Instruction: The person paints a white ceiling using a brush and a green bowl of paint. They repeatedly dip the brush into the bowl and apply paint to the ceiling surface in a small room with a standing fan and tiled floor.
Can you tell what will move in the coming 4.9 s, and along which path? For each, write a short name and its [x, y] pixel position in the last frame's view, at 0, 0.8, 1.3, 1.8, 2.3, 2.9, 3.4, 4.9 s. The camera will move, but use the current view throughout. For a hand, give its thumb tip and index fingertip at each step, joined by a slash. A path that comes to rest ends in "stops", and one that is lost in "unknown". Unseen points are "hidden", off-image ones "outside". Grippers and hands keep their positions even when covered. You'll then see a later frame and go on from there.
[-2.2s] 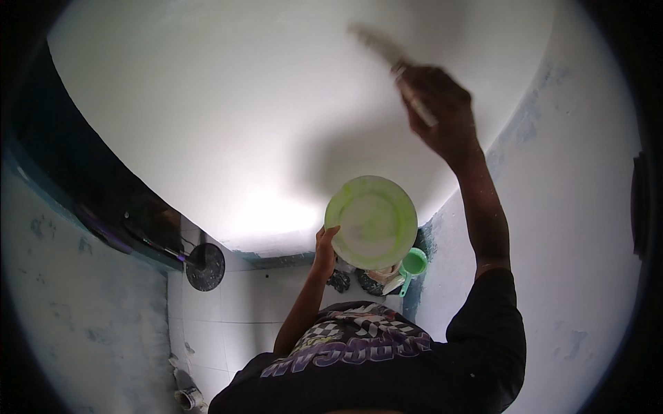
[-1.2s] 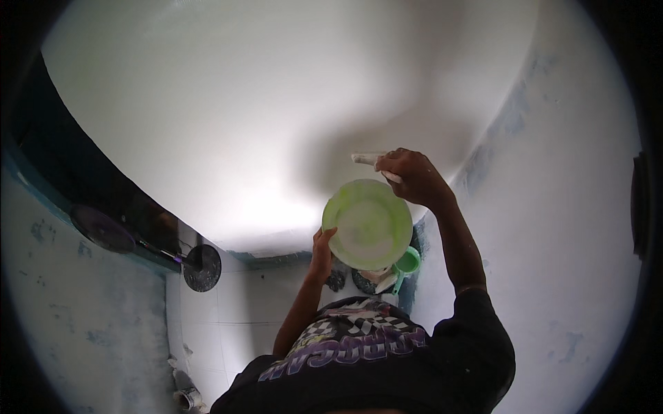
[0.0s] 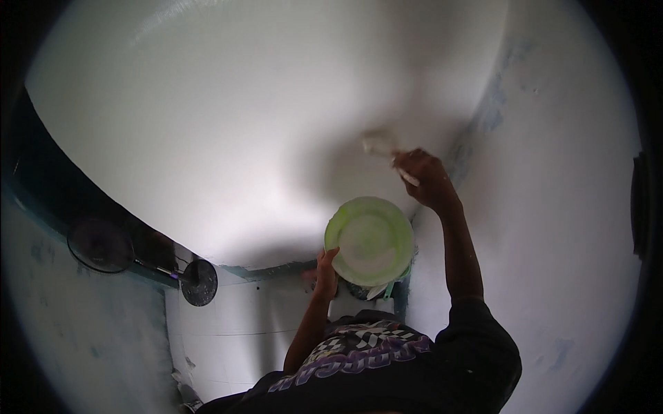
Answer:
green plastic plate: [369, 241] [387, 219] [394, 212] [403, 212] [402, 212] [389, 212] [370, 224] [307, 261]
white paintbrush: [393, 154] [418, 155] [449, 109] [493, 48] [489, 87] [423, 130] [391, 169] [296, 102]
left hand: [336, 248]/[342, 242] [357, 223]/[363, 217] [362, 216]/[367, 210] [369, 212]/[376, 208] [370, 213]/[375, 210] [359, 216]/[364, 212] [340, 235]/[343, 231] [276, 268]/[283, 263]
right hand: [405, 174]/[395, 166] [436, 170]/[426, 162] [458, 138]/[453, 122] [496, 73]/[497, 62] [494, 106]/[496, 99] [429, 146]/[426, 141] [402, 180]/[394, 171] [305, 142]/[294, 134]

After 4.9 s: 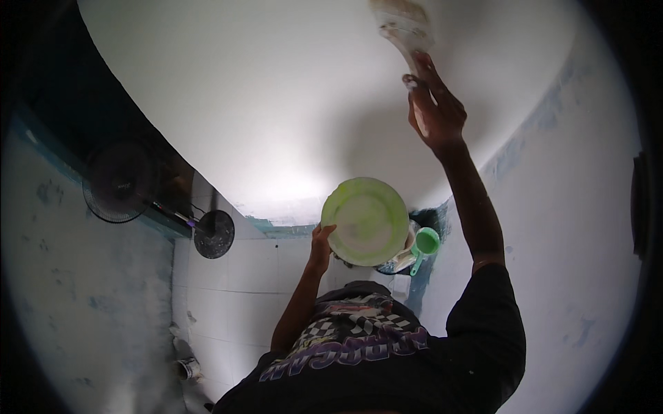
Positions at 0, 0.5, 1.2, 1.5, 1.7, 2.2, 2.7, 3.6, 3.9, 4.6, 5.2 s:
green plastic plate: [365, 220] [365, 209] [358, 212] [355, 214] [353, 213] [348, 209] [345, 211] [341, 214] [339, 212] [333, 222] [301, 251]
white paintbrush: [410, 52] [377, 53] [391, 90] [339, 158] [345, 124] [342, 166] [350, 129] [329, 112] [323, 102] [306, 128] [289, 107]
left hand: [333, 225]/[338, 220] [333, 216]/[339, 210] [329, 223]/[333, 215] [327, 219]/[330, 214] [324, 216]/[329, 211] [321, 212]/[324, 207] [318, 213]/[321, 208] [311, 219]/[314, 215] [310, 219]/[313, 215] [302, 233]/[306, 227] [269, 259]/[274, 251]
right hand: [408, 92]/[406, 80] [385, 84]/[382, 72] [391, 114]/[391, 106] [347, 180]/[342, 173] [354, 142]/[349, 135] [354, 183]/[346, 170] [352, 156]/[347, 148] [335, 130]/[329, 120] [325, 134]/[322, 129] [311, 151]/[308, 148] [289, 134]/[285, 127]

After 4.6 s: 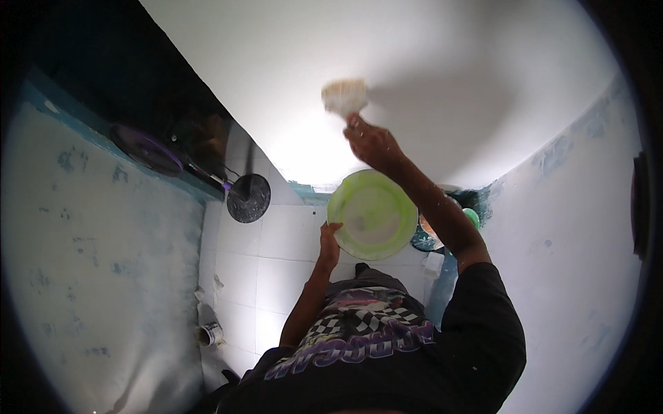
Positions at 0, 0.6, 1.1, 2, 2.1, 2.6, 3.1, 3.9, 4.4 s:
green plastic plate: [372, 214] [335, 241] [322, 278] [326, 302] [322, 304] [320, 314] [309, 313] [348, 312] [367, 312]
white paintbrush: [349, 111] [329, 87] [309, 94] [311, 173] [319, 176] [296, 159] [300, 127] [354, 154] [386, 137]
left hand: [338, 223]/[342, 216] [300, 247]/[306, 238] [287, 282]/[292, 273] [293, 313]/[299, 305] [289, 314]/[295, 305] [291, 325]/[286, 316] [275, 317]/[282, 308] [314, 318]/[319, 309] [333, 320]/[336, 310]
right hand: [354, 138]/[350, 134] [329, 116]/[325, 109] [314, 128]/[308, 121] [312, 191]/[311, 187] [318, 190]/[316, 187] [297, 178]/[298, 176] [305, 150]/[299, 146] [355, 177]/[355, 176] [388, 158]/[383, 157]

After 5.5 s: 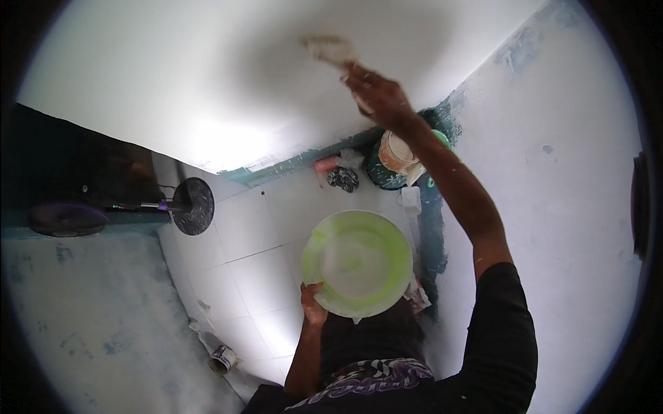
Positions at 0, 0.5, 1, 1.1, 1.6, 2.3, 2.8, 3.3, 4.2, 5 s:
green plastic plate: [356, 264] [383, 251] [420, 243] [419, 242] [421, 253] [424, 244] [454, 202] [446, 189] [432, 180] [440, 165]
white paintbrush: [342, 63] [364, 107] [400, 90] [404, 114] [416, 61] [434, 84] [505, 39] [495, 40] [488, 40] [457, 50]
left hand: [317, 285]/[317, 273] [349, 279]/[344, 268] [391, 272]/[384, 260] [392, 273]/[385, 261] [392, 282]/[384, 271] [394, 268]/[387, 258] [433, 227]/[425, 220] [427, 218]/[418, 210] [411, 205]/[403, 197] [414, 185]/[410, 173]
right hand: [359, 97]/[345, 79] [376, 125]/[366, 116] [408, 112]/[404, 105] [407, 129]/[403, 125] [424, 92]/[419, 82] [442, 107]/[436, 99] [506, 65]/[505, 59] [500, 62]/[501, 51] [486, 63]/[489, 54] [465, 75]/[460, 69]

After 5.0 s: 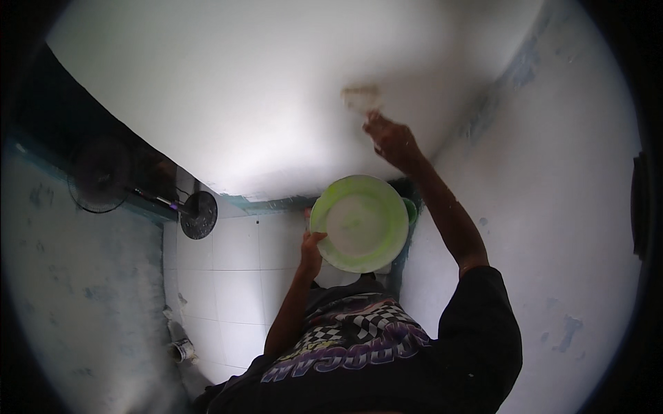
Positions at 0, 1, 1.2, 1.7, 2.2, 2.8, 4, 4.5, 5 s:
green plastic plate: [358, 224] [359, 216] [352, 216] [323, 215] [302, 205] [304, 185] [281, 147] [274, 151] [272, 158]
white paintbrush: [368, 110] [371, 0] [332, 67] [295, 23] [269, 12] [252, 16] [269, 153] [243, 148] [244, 159]
left hand: [322, 235]/[326, 225] [320, 224]/[326, 215] [315, 222]/[321, 215] [287, 226]/[292, 217] [264, 222]/[268, 212] [262, 200]/[270, 189] [242, 163]/[251, 154] [232, 161]/[246, 155] [230, 166]/[246, 160]
right hand: [376, 135]/[369, 129] [371, 31]/[360, 19] [335, 99]/[327, 90] [301, 52]/[289, 41] [275, 22]/[262, 13] [249, 15]/[236, 7] [267, 159]/[269, 150] [240, 156]/[248, 149] [239, 168]/[243, 157]

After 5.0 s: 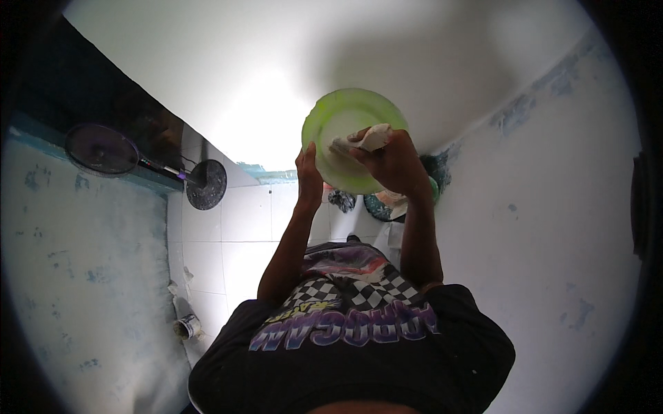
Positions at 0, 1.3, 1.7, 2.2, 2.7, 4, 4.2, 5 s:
green plastic plate: [354, 140] [350, 147] [354, 146] [354, 154] [339, 156] [316, 167] [321, 171] [342, 151]
white paintbrush: [358, 143] [408, 127] [401, 95] hidden outside outside hidden hidden
left hand: [311, 144]/[320, 139] [309, 165]/[313, 154] [315, 166]/[320, 157] [314, 168]/[319, 163] [301, 172]/[307, 164] [278, 182]/[287, 173] [280, 183]/[288, 174] [303, 164]/[311, 157]
right hand: [354, 151]/[355, 141] [409, 124]/[412, 125] [395, 91]/[401, 92] unknown

